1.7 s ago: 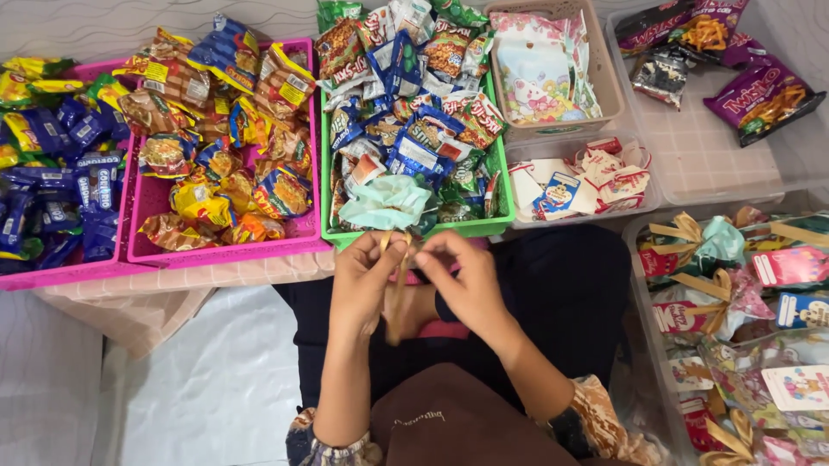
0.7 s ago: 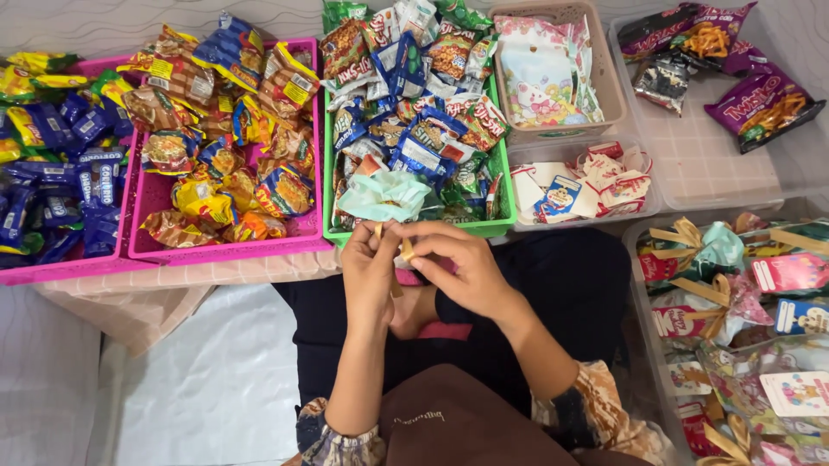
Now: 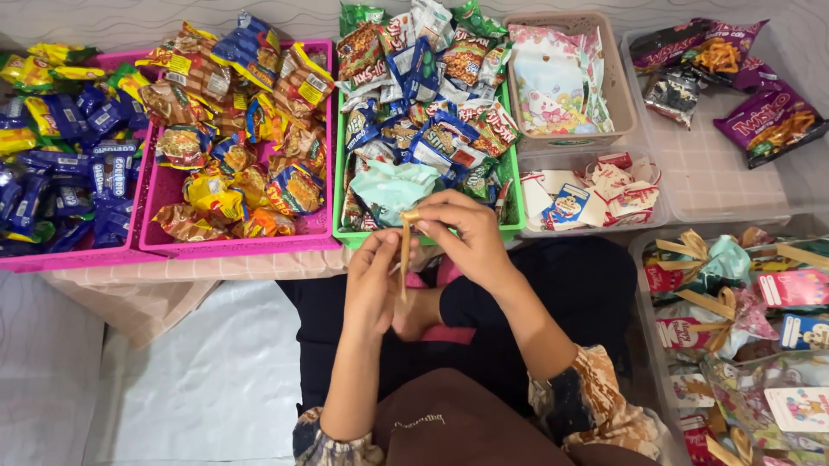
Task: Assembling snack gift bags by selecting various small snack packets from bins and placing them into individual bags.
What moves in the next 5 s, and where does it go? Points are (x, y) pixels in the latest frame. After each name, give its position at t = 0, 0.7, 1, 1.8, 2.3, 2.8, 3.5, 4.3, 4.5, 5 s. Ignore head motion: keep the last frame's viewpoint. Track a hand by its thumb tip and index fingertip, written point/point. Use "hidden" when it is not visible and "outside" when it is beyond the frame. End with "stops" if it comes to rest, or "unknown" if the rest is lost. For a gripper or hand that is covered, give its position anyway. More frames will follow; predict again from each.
left hand: (392, 236)/(403, 231) (392, 236)/(395, 229) (399, 238)/(387, 226) (401, 242)/(394, 238) (392, 241)/(392, 235) (402, 233)/(410, 222) (404, 216)/(403, 192) (413, 214)/(415, 210) (402, 209)/(409, 209) (403, 218)/(413, 217)
right hand: (419, 221)/(410, 218) (419, 219)/(413, 216) (417, 217)/(429, 213) (414, 213)/(423, 212) (408, 212)/(415, 212) (410, 208)/(411, 205) (410, 222)/(401, 213) (420, 204)/(417, 198) (432, 215)/(431, 206) (421, 225)/(417, 218)

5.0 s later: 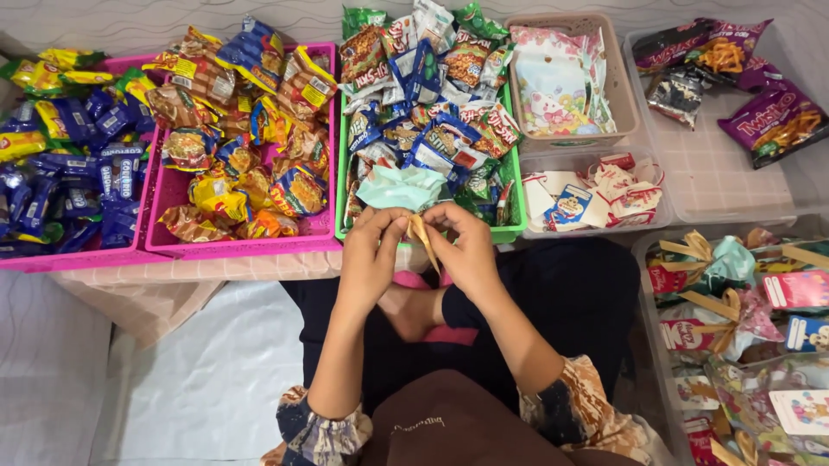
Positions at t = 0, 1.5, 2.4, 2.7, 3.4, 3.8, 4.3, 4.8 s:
mint green gift bag with gold ribbon: (403, 199) (408, 203) (603, 193) outside outside outside outside outside
left hand: (405, 221)/(415, 221) (388, 227)/(367, 178) (419, 222)/(412, 206) (410, 229)/(408, 222) stops
right hand: (423, 229)/(419, 222) (443, 226)/(453, 175) (583, 232)/(645, 185) outside outside outside outside outside

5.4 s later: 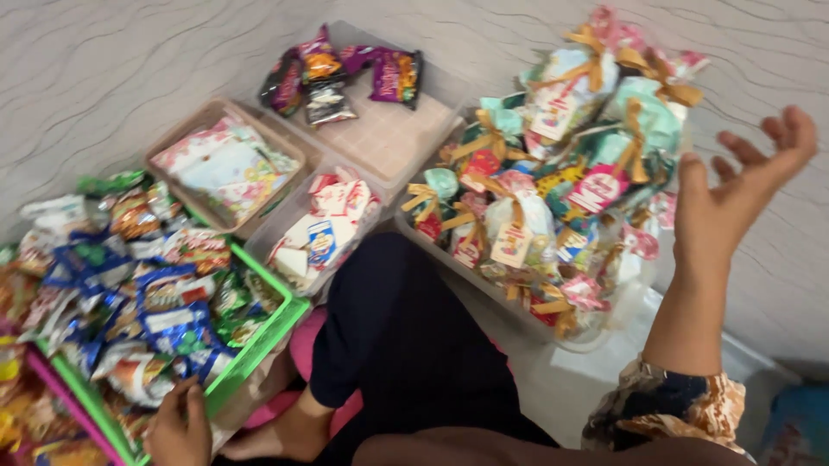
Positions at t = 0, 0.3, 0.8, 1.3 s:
pink pastel cartoon gift bag: (227, 168) (227, 168) (227, 168) (210, 179)
left hand: (194, 393)/(191, 385) (192, 401)/(189, 390) (182, 410)/(178, 399) (170, 414)/(171, 405)
right hand: (695, 166)/(792, 111) (543, 127)/(572, 84) (230, 196)/(214, 164) (207, 169)/(199, 173)

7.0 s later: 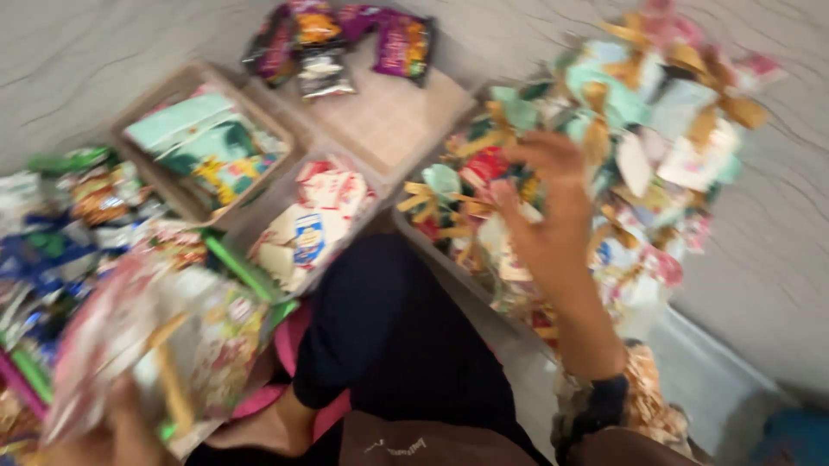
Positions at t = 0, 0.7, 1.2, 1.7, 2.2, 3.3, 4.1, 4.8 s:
pink pastel cartoon gift bag: (162, 347) (191, 302) (151, 272) (163, 275) (160, 273) (111, 384) (4, 459) outside
purple Twistko snack packet: (404, 47) (404, 47) (404, 47) (383, 60) (371, 82) stops
purple Twistko snack packet: (359, 21) (359, 21) (359, 21) (359, 21) (351, 23) (39, 294) (64, 431) (79, 445)
left hand: (125, 382)/(115, 340) (138, 308)/(97, 278) (57, 305)/(80, 272) (78, 318)/(96, 292) (72, 324)/(87, 287) (23, 420)/(24, 379) outside outside
right hand: (491, 193)/(502, 159) (166, 259)/(161, 252) (236, 101)/(219, 80) (375, 83)/(383, 54) (344, 34)/(345, 17) (117, 278)/(45, 210) (117, 392)/(15, 398) (124, 412)/(31, 415)

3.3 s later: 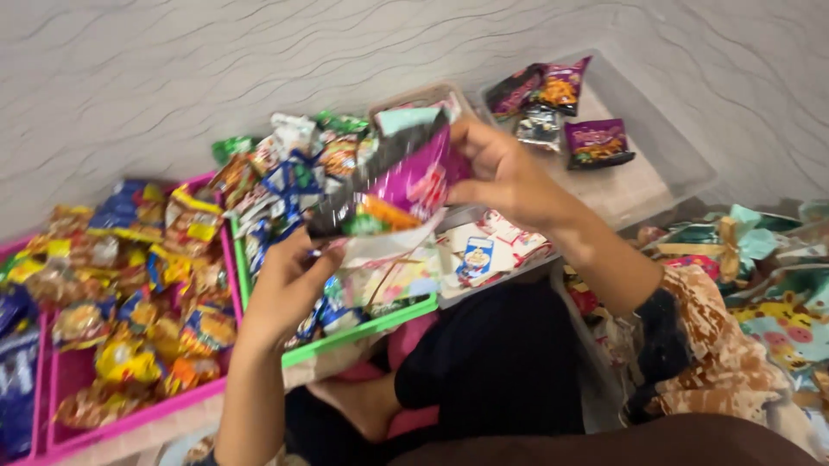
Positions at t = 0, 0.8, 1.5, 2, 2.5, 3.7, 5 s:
pink pastel cartoon gift bag: (386, 265) (333, 273) (330, 305) (302, 324) (321, 324) (323, 311) (295, 320)
purple Twistko snack packet: (395, 188) (358, 278) (341, 296) (340, 264) (332, 287) (328, 305) (302, 324)
left hand: (338, 259)/(352, 235) (305, 286)/(332, 253) (300, 276)/(320, 264) (270, 284)/(284, 256) (289, 285)/(309, 269) (285, 291)/(304, 291) (258, 317)/(228, 299)
right hand: (446, 197)/(440, 139) (402, 269)/(368, 238) (381, 288)/(342, 258) (381, 280)/(365, 233) (368, 292)/(316, 249) (349, 297)/(340, 269) (320, 285)/(304, 278)

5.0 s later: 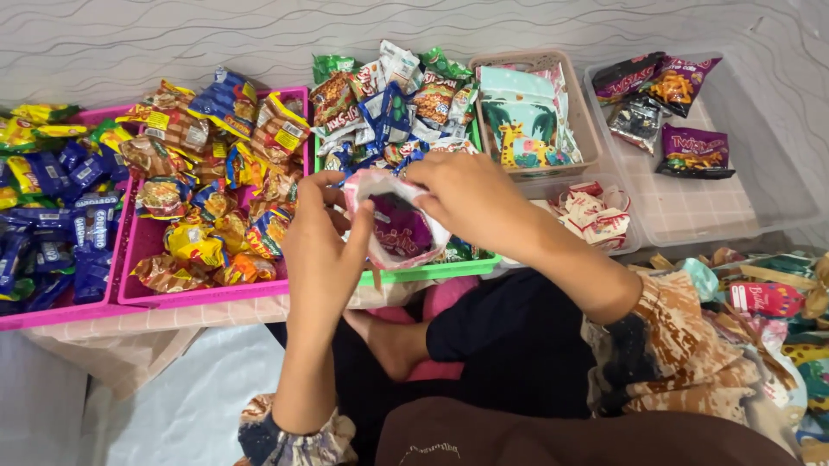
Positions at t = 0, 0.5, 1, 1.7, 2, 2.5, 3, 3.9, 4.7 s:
pink pastel cartoon gift bag: (396, 223) (398, 230) (384, 232) (393, 241) (381, 233) (378, 263) (372, 265) (377, 261) (330, 245)
purple Twistko snack packet: (400, 229) (401, 237) (384, 246) (383, 245) (383, 244) (377, 253) (377, 254) (381, 248) (337, 241)
blue Pilus snack packet: hidden hidden hidden hidden hidden (405, 214) (422, 200) (415, 186) (415, 186)
left hand: (369, 208)/(346, 183) (344, 218)/(345, 209) (358, 217)/(374, 219) (358, 225)/(382, 199) (344, 222)/(365, 197) (331, 257)/(348, 223) (325, 259)/(337, 227) (328, 257)/(338, 223) (264, 247)/(268, 209)
right hand: (425, 198)/(410, 188) (425, 196)/(416, 191) (406, 230)/(391, 220) (391, 254)/(398, 257) (418, 243)/(422, 250) (451, 208)/(442, 183) (456, 179)/(444, 174) (455, 277)/(428, 228) (413, 239)/(407, 228)

